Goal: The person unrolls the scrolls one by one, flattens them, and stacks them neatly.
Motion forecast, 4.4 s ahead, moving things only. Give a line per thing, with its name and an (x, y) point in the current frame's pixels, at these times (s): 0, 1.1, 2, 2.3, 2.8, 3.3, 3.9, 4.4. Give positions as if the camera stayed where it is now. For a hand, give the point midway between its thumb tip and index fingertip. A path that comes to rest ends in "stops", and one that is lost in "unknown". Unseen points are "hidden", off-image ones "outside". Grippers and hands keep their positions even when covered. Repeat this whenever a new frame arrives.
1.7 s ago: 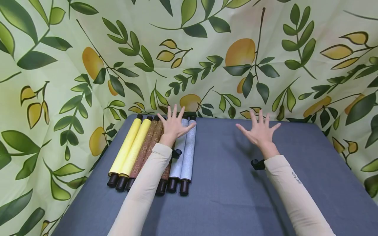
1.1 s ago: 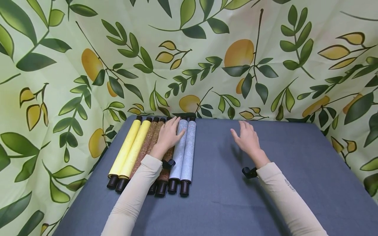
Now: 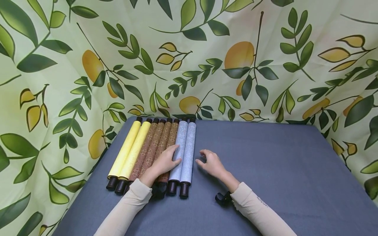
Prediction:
light blue scroll: (184, 152) (186, 152) (197, 154) (202, 154) (212, 154) (217, 156) stops
left hand: (181, 153) (184, 159) (193, 160) (198, 160) (208, 161) (213, 162) (210, 162) (210, 162)
right hand: (200, 158) (192, 162) (205, 164) (210, 164) (221, 165) (228, 166) (228, 163) (228, 162)

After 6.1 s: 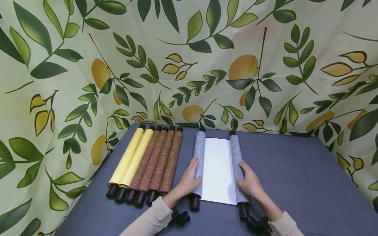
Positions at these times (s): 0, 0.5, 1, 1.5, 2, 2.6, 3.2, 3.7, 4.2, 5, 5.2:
left hand: (201, 170) (199, 168) (196, 168) (194, 167) (192, 168) (190, 166) stops
right hand: (242, 173) (245, 173) (249, 174) (252, 172) (253, 173) (256, 173) (258, 173) (259, 173) (259, 173) (266, 175) (268, 174)

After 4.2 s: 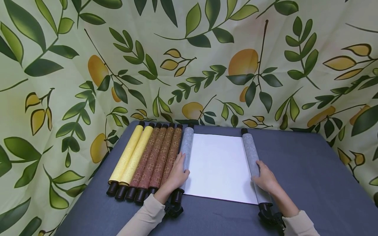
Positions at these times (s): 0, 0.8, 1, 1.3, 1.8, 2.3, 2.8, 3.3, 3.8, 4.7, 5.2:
light blue scroll: (219, 166) (222, 167) (223, 167) (224, 167) (225, 167) (226, 167) (227, 167) (228, 167) (227, 167) (230, 167) (232, 167)
right hand: (259, 170) (267, 171) (268, 171) (269, 170) (271, 172) (274, 171) (277, 170) (280, 171) (281, 172) (287, 172) (292, 173)

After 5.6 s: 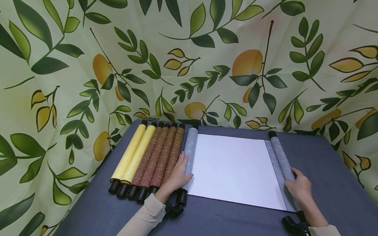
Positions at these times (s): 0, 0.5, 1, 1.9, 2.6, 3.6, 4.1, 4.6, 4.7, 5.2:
light blue scroll: (234, 168) (235, 169) (236, 169) (239, 169) (240, 170) (240, 170) (242, 170) stops
right hand: (297, 176) (300, 176) (302, 176) (307, 176) (311, 178) (315, 178) (318, 178) (321, 179) stops

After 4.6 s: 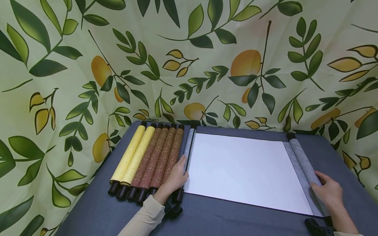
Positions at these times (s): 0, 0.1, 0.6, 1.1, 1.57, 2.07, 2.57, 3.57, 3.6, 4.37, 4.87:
left hand: (188, 166) (188, 165) (189, 165) (187, 167) (187, 167) (187, 167) (182, 166) (162, 165) (162, 165) (164, 159) (164, 159)
right hand: (321, 179) (322, 179) (323, 178) (327, 179) (330, 179) (330, 181) (306, 170) (182, 170) (180, 170) (169, 168) (171, 166)

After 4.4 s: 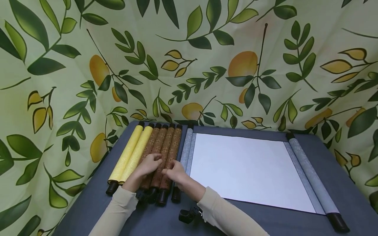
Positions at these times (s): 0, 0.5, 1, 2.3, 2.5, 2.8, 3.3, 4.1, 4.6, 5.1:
maroon patterned scroll: (167, 157) (167, 157) (171, 155) (198, 136) (206, 131) (217, 126) (226, 126) (225, 126) (226, 127) (229, 128)
left hand: (162, 159) (162, 158) (165, 161) (194, 149) (203, 144) (213, 140) (221, 142) (216, 140) (216, 144) (219, 146)
right hand: (168, 167) (170, 165) (176, 162) (208, 153) (216, 150) (225, 145) (232, 145) (229, 147) (232, 146) (236, 148)

